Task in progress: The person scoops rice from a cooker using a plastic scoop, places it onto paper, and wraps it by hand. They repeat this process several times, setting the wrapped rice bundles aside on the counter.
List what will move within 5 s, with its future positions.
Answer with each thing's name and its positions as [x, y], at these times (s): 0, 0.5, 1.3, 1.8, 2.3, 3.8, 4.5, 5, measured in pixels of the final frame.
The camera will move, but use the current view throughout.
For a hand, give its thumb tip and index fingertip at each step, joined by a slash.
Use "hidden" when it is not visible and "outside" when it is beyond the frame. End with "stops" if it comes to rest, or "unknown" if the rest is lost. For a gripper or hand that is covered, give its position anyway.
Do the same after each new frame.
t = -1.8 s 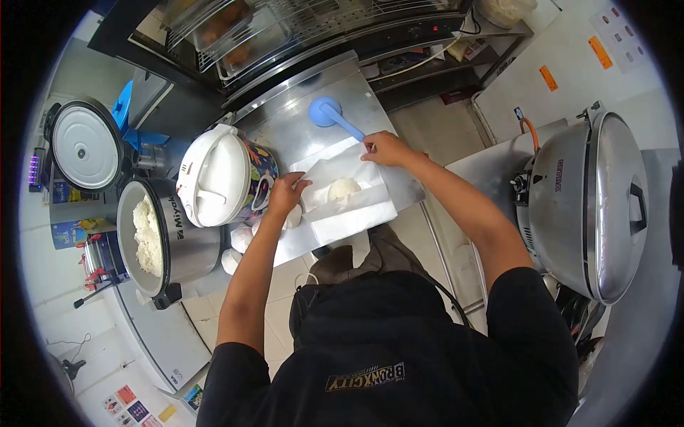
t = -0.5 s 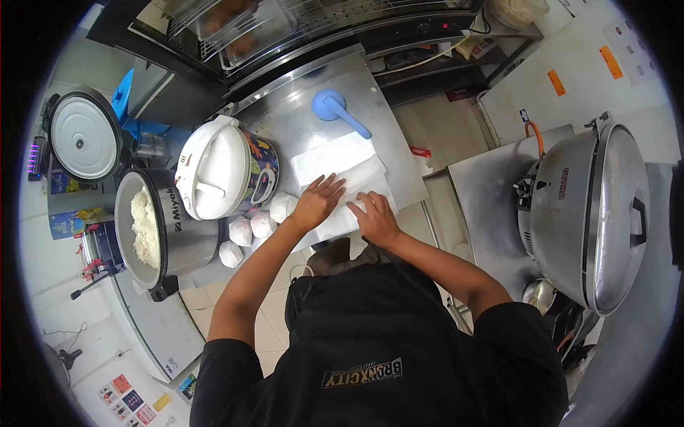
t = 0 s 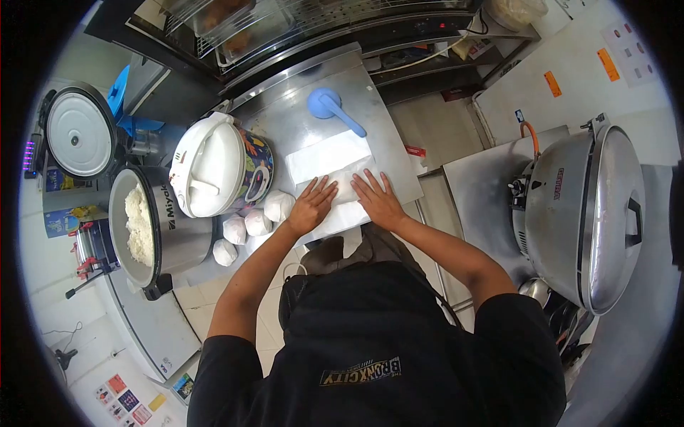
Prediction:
white paper rice wrap: [344, 188] [338, 188] [337, 187] [338, 187] [338, 186] [297, 237] [258, 249] [252, 247]
left hand: [329, 202]/[335, 186] [313, 207]/[317, 198] [314, 195]/[314, 192] [324, 208]/[322, 196] [323, 172]/[309, 180] [282, 225]/[284, 233] [258, 245]/[238, 256] [258, 253]/[230, 256]
right hand: [362, 198]/[354, 178] [373, 186]/[362, 182] [363, 183]/[362, 183] [366, 191]/[358, 180] [366, 194]/[360, 182] [327, 211]/[331, 185] [344, 161]/[344, 147] [335, 126]/[336, 100]

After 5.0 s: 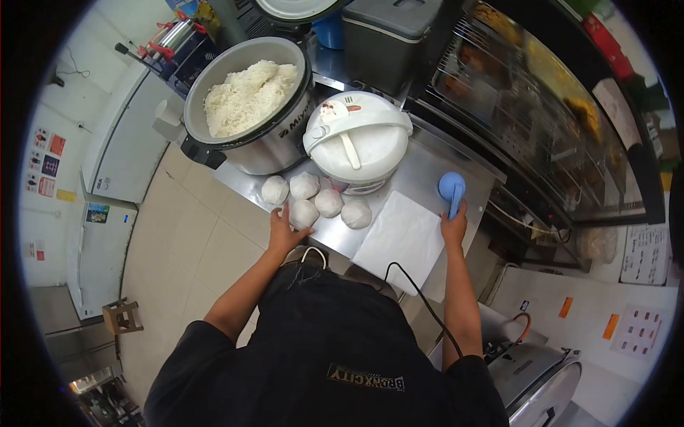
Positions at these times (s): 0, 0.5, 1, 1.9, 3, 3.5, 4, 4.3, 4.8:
blue plastic rice scoop: [453, 188] [449, 103] [241, 78] [228, 104] [221, 129] [229, 112] [245, 106] [232, 124] [216, 127]
dome-shaped portion of white rice: hidden hidden hidden hidden hidden [208, 109] [204, 114] [200, 119] [193, 116]
left hand: [309, 226]/[282, 201] [194, 179]/[178, 156] [197, 167]/[180, 118] stops
right hand: [445, 210]/[463, 197] [425, 127]/[446, 121] [240, 81]/[244, 64] [227, 98]/[221, 83] [215, 124]/[224, 122] [216, 100]/[225, 102] [239, 99]/[244, 93] [229, 117]/[235, 118] [211, 123]/[220, 123]

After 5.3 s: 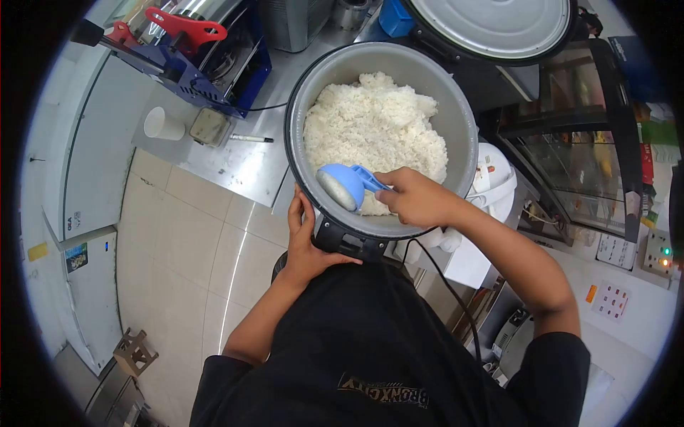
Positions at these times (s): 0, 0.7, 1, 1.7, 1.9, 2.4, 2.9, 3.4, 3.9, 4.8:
blue plastic rice scoop: [345, 184] [526, 236] [507, 261] [472, 254] [475, 257] [476, 257] [475, 256] [479, 258] [503, 239] [508, 216]
dome-shaped portion of white rice: [335, 191] [541, 235] [516, 259] hidden hidden hidden hidden hidden [475, 256] [475, 256]
left hand: [359, 260]/[304, 187] [359, 262]/[303, 193] [357, 255]/[309, 197] [403, 299]/[380, 283] [474, 294]/[478, 284] [450, 277]/[462, 263] [449, 277]/[462, 263] [445, 281]/[461, 263] [459, 278]/[457, 274] [463, 276]/[463, 271]
right hand: [385, 190]/[375, 171] [530, 262]/[522, 262] [510, 279]/[507, 271] [475, 278]/[485, 265] [479, 280]/[488, 265] [481, 281]/[488, 265] [481, 281]/[489, 264] [485, 279]/[492, 265] [509, 264]/[519, 252] [483, 283]/[483, 281]

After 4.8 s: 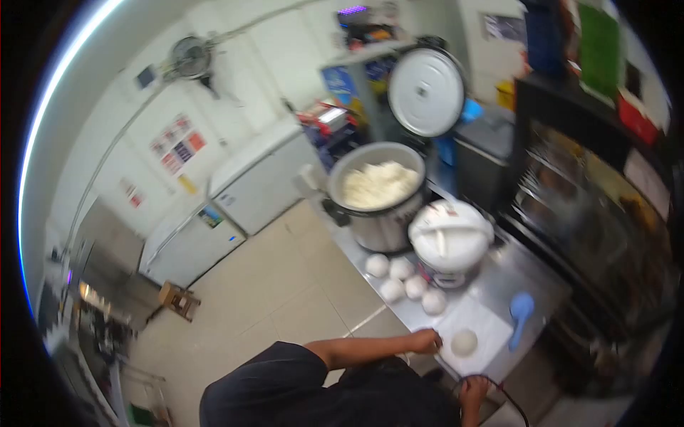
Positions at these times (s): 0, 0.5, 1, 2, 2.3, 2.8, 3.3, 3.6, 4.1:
left hand: [435, 347]/[439, 344] [441, 339]/[441, 337] [451, 326]/[452, 323] [476, 316]/[479, 309] [482, 314]/[484, 309] [468, 333]/[472, 333] [458, 340]/[469, 337] [458, 339]/[468, 336] [438, 316]/[446, 316]
right hand: [464, 379]/[466, 377] [473, 369]/[474, 367] [483, 355]/[487, 353] [443, 352]/[457, 339] [439, 353]/[456, 338] [443, 354]/[462, 339] [451, 356]/[464, 344] [464, 354]/[478, 336] [463, 353]/[474, 333]

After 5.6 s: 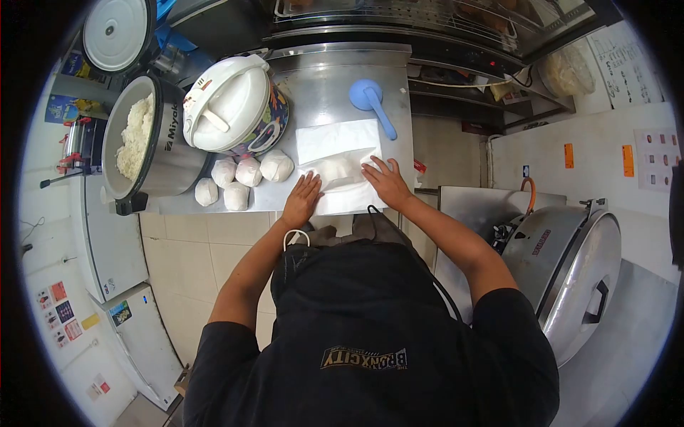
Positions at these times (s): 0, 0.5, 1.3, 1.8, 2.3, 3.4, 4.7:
white paper rice wrap: [339, 171] [338, 168] [339, 169] [340, 170] [344, 169] [337, 190] [265, 194]
left hand: [321, 192]/[320, 177] [317, 177]/[315, 174] [317, 173]/[319, 171] [319, 199]/[322, 183] [344, 148]/[314, 144] [345, 176]/[342, 174] [280, 196]/[246, 188]
right hand: [375, 178]/[365, 165] [363, 160]/[362, 150] [364, 170]/[364, 170] [371, 183]/[364, 171] [371, 181]/[366, 169] [340, 196]/[347, 169] [369, 156]/[372, 146]

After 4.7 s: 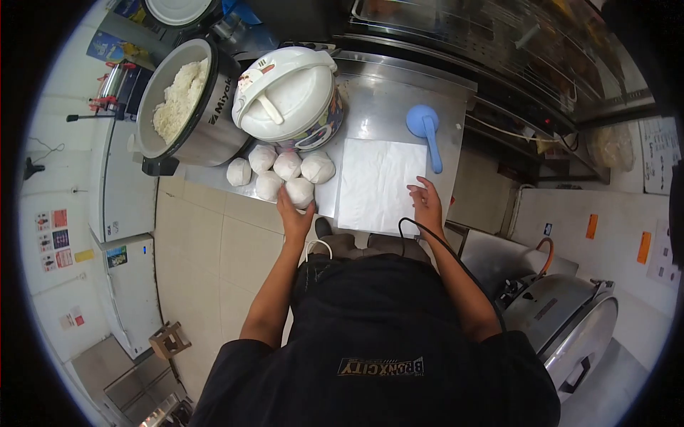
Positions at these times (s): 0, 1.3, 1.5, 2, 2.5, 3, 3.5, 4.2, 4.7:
blue plastic rice scoop: [423, 123] [197, 68] [186, 88] [183, 120] [201, 79] [191, 102] [196, 85] [200, 127] [186, 103]
white paper rice wrap: [299, 192] [284, 193] stops
left hand: [314, 199]/[282, 182] [149, 180]/[131, 171] [158, 179]/[128, 157] [158, 178]/[132, 157] stops
right hand: [413, 186]/[417, 176] [176, 79]/[175, 59] [171, 89]/[172, 75] [169, 117]/[173, 105] [186, 83]/[190, 71] [172, 101]/[177, 96] [181, 81]/[180, 73] [180, 122]/[190, 119] [168, 98]/[169, 90]

